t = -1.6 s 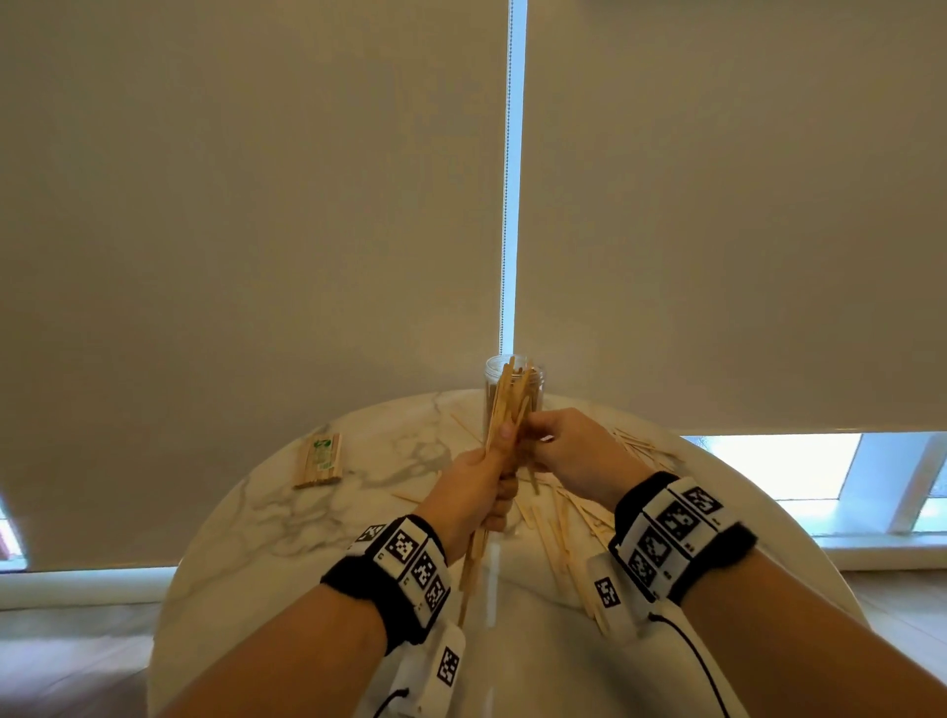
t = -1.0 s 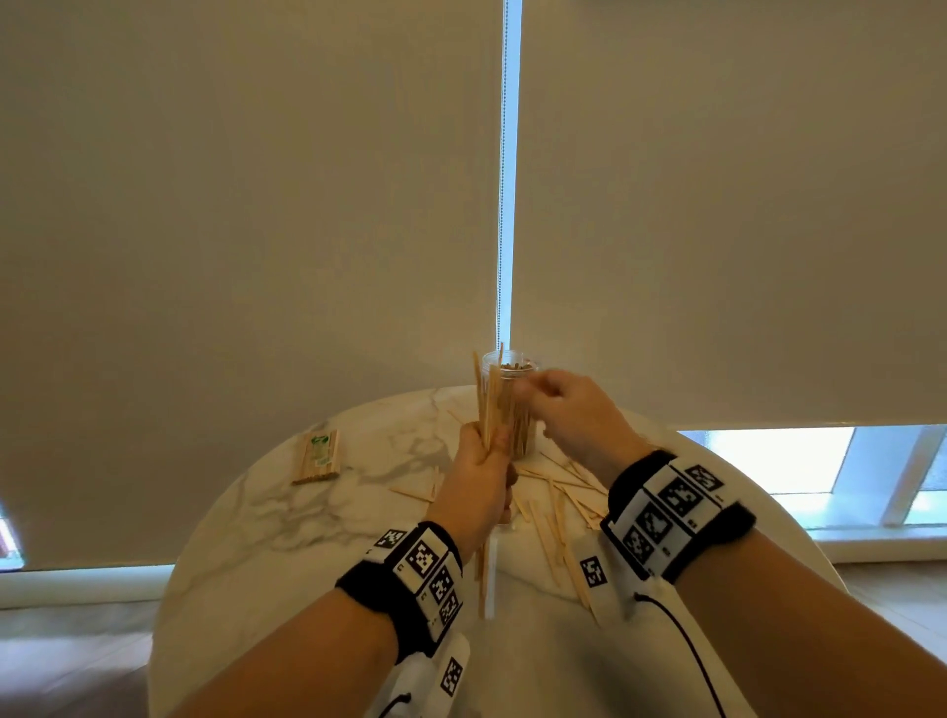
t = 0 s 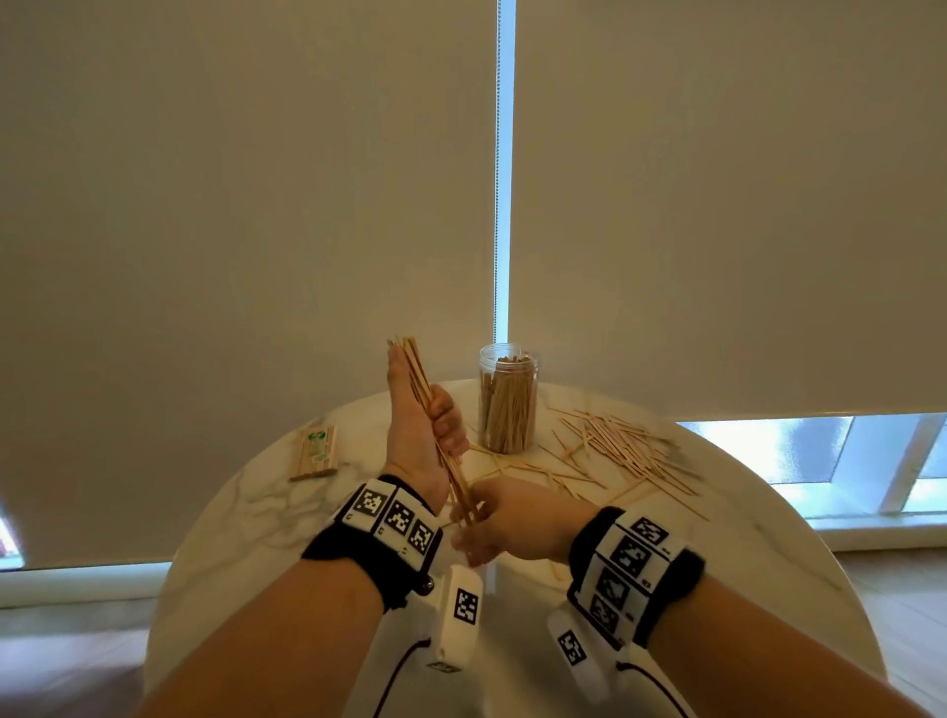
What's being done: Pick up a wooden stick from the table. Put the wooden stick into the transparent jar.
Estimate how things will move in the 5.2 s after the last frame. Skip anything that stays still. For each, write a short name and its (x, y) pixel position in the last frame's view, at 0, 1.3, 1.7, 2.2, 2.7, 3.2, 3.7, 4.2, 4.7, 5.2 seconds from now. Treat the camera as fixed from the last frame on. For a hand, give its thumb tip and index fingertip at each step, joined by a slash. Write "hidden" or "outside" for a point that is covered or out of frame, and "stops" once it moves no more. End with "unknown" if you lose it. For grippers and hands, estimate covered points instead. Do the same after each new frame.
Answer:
bunch of wooden sticks: (438, 429) (490, 450) (503, 457) (505, 444) (512, 456) (548, 337) (502, 360) (508, 379) (510, 390) hidden
left hand: (393, 347)/(428, 411) (402, 335)/(437, 350) (484, 391)/(498, 436) (492, 393)/(478, 431) (491, 404)/(493, 447) (488, 385)/(459, 377) (527, 382)/(507, 357) (527, 386)/(490, 355) (523, 388)/(490, 352) (496, 408)/(452, 392)
right hand: (455, 536)/(454, 524) (498, 471)/(511, 487) (507, 466)/(521, 477) (507, 451)/(518, 456) (483, 476)/(520, 460) (521, 329)/(550, 343) (483, 351)/(508, 340) (492, 356)/(497, 352) (492, 353)/(492, 361) (603, 399)/(636, 422)

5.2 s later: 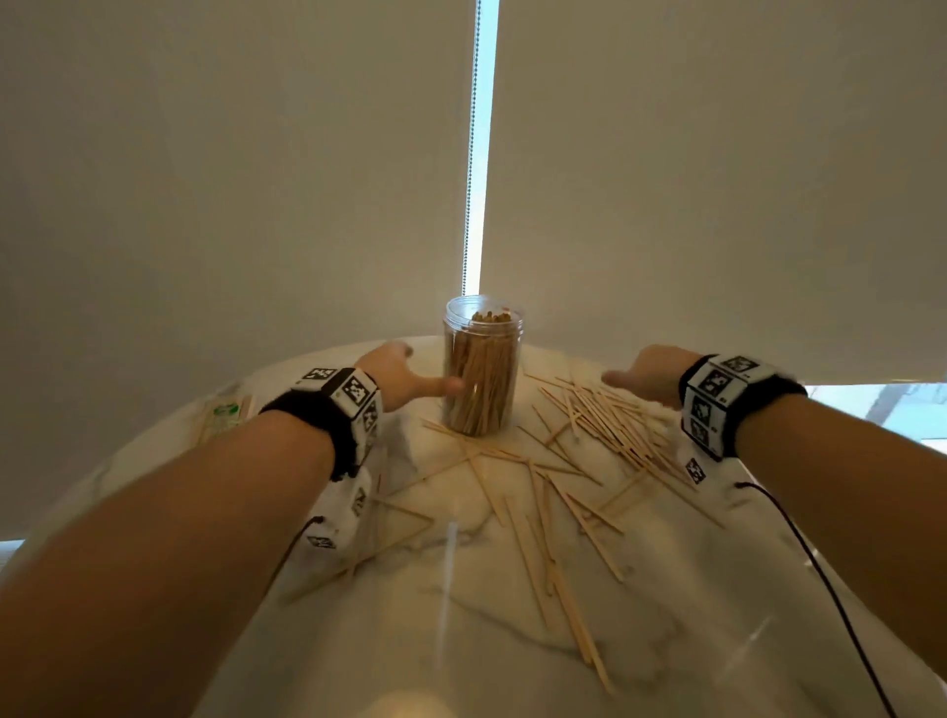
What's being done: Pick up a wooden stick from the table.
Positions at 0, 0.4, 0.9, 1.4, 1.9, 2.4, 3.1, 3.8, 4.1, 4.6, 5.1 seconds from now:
bunch of wooden sticks: (610, 420) (579, 428) (571, 445) (574, 479) (433, 415) (430, 407) (465, 439) (403, 384) (419, 396) (451, 437) (474, 462)
left hand: (466, 384)/(408, 357) (452, 534)/(376, 494) (412, 514)/(401, 495) (414, 481)/(427, 501) (444, 397)/(460, 424) (467, 397)/(462, 431) (549, 438)/(530, 467) (354, 281)/(419, 366) (414, 365)/(438, 378) (352, 298)/(397, 328) (480, 408)/(454, 457)
right hand: (602, 373)/(640, 402) (571, 448)/(603, 436) (577, 475)/(590, 474) (558, 482)/(568, 500) (439, 468)/(424, 471) (500, 308)/(493, 302) (477, 333)/(464, 349) (398, 503)/(406, 479) (419, 474)/(425, 455) (455, 475)/(484, 497) (477, 487)/(490, 491)

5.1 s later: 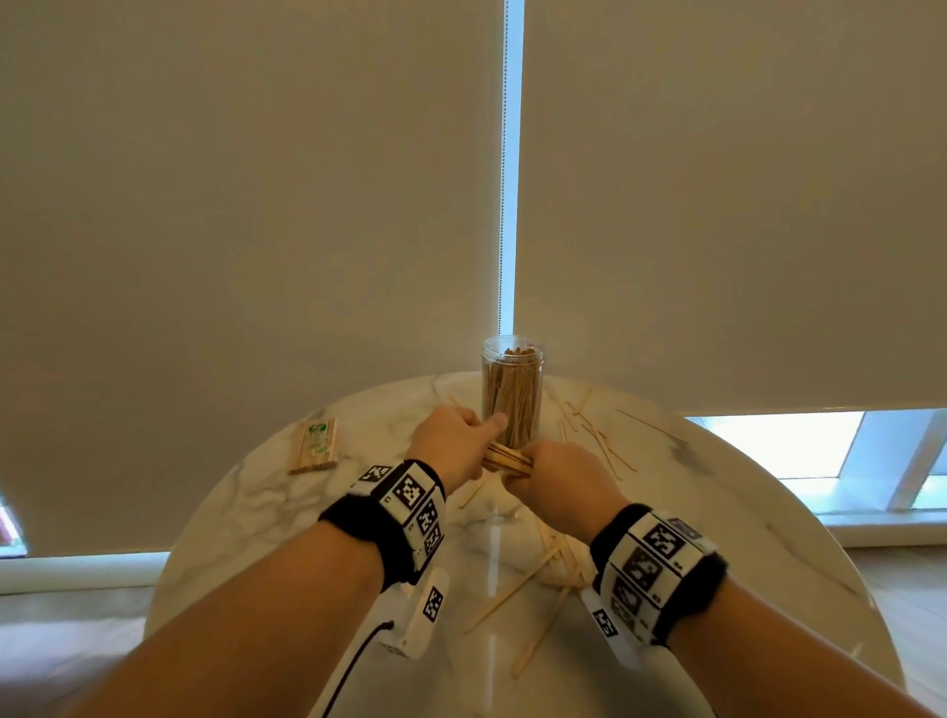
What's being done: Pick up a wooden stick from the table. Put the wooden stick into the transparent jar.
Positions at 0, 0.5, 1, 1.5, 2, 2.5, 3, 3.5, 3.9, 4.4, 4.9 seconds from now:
bunch of wooden sticks: (506, 457) (507, 451) (501, 444) (544, 315) (515, 357) (516, 374) (514, 378) hidden hidden hidden hidden
bunch of wooden sticks: hidden hidden hidden (578, 478) (578, 478) (578, 478) (578, 478) (578, 478) (579, 477) (574, 484) (573, 504)
left hand: (507, 410)/(490, 445) (492, 410)/(494, 439) (485, 421)/(497, 443) (511, 381)/(465, 348) (537, 377)/(494, 340) (540, 377)/(494, 335) (536, 380)/(493, 336) (531, 382)/(486, 347) (510, 465)/(478, 448) (498, 490)/(462, 478) (462, 503)/(461, 499)
right hand: (507, 470)/(517, 476) (506, 452)/(522, 455) (500, 431)/(524, 464) (531, 298)/(563, 326) (491, 344)/(512, 343) (496, 349)/(496, 353) (495, 343)/(498, 349) (608, 401)/(647, 412) (542, 442)/(585, 440) (557, 467)/(584, 477) (556, 510)/(582, 508)

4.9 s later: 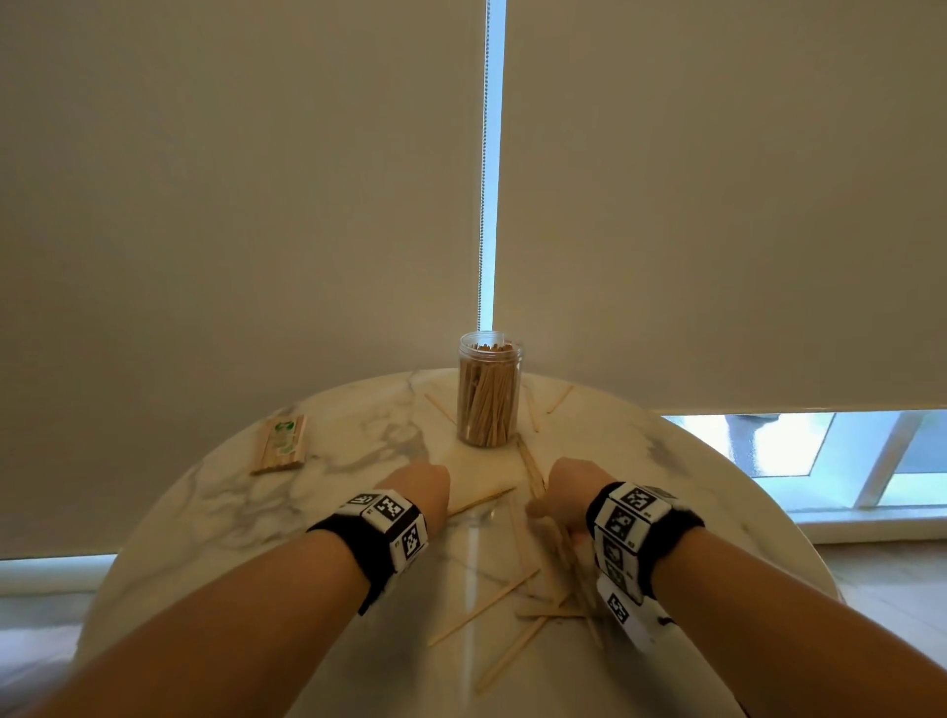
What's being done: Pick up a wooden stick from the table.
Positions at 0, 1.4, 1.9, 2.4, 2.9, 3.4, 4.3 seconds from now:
bunch of wooden sticks: (547, 506) (511, 457) (465, 448) (491, 445) (449, 430) (497, 444) (424, 391)
left hand: (433, 506)/(432, 501) (483, 444)/(503, 450) (467, 426)/(483, 434) (509, 418)/(513, 445) (460, 393)/(480, 408) (526, 417)/(532, 459) (419, 365)/(438, 370)
right hand: (531, 513)/(557, 511) (505, 455)/(505, 459) (468, 460)/(459, 470) (510, 336)/(503, 313) (552, 329)/(549, 318) (500, 336)/(493, 369) (433, 429)/(440, 443)

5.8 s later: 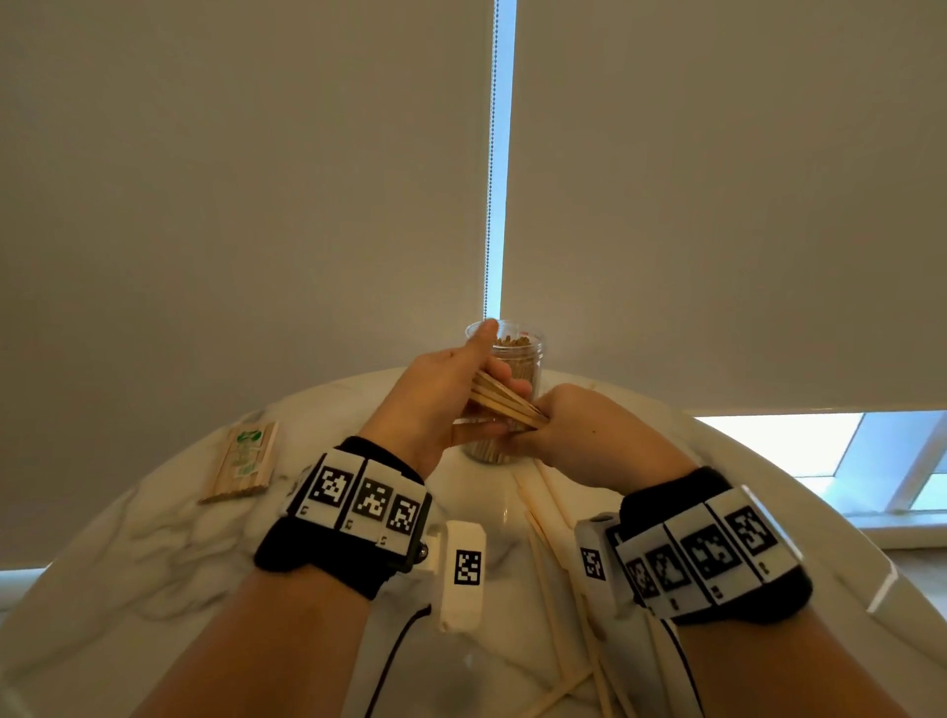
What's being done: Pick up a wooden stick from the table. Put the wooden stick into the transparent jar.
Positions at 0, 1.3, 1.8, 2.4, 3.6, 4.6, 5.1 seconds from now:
bunch of wooden sticks: (509, 404) (496, 389) (580, 350) (503, 345) hidden hidden hidden
small bunch of wooden sticks: hidden hidden (556, 531) (556, 531) (556, 531) (554, 542) (537, 569)
left hand: (496, 328)/(513, 373) (472, 351)/(482, 373) (474, 363)/(465, 354) (546, 373)/(476, 326) (427, 393)/(442, 391) (405, 480)/(406, 484) (406, 541)/(406, 542)
right hand: (496, 436)/(526, 449) (511, 351)/(520, 409) (601, 319)/(594, 368) (484, 316)/(513, 323) (548, 393)/(559, 390) (541, 489)/(566, 507) (525, 558)/(545, 565)

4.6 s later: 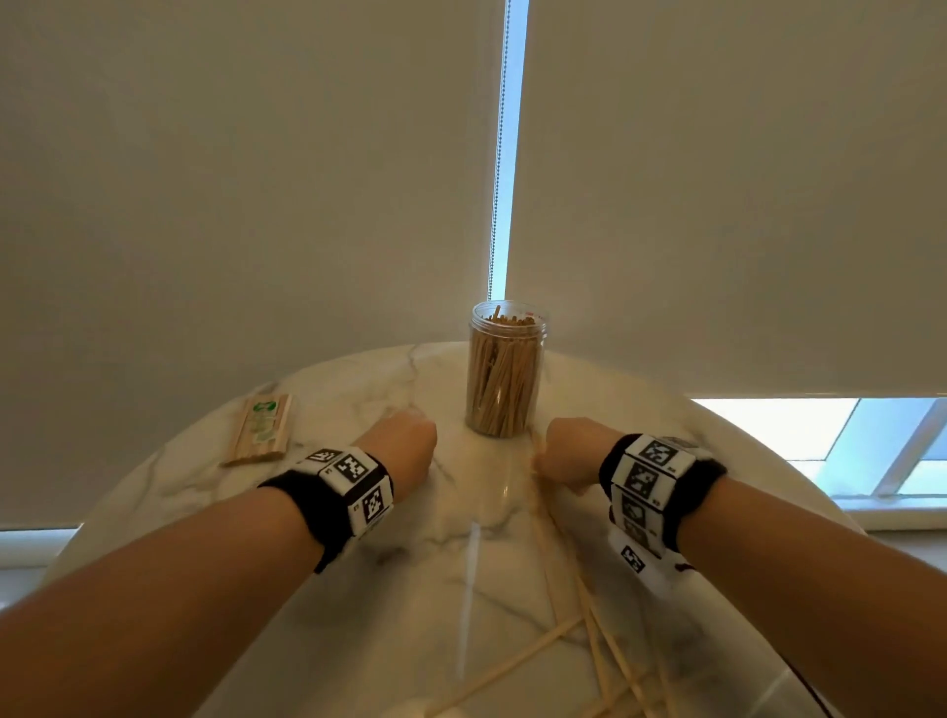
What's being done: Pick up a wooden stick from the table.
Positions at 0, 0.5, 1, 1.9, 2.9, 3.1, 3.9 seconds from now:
small bunch of wooden sticks: (552, 511) (536, 534) (535, 448) (406, 397) (468, 572) (475, 591) (399, 539)
left hand: (414, 451)/(415, 454) (415, 505)/(415, 506) (443, 469)/(453, 490) (410, 361)/(439, 372) (550, 706)/(511, 621) (532, 698)/(509, 646) (421, 590)/(405, 577)
right hand: (542, 461)/(565, 479) (526, 522)/(545, 529) (537, 462)/(541, 465) (454, 515)/(462, 517) (619, 512)/(655, 563) (605, 598)/(700, 670) (585, 632)/(606, 633)

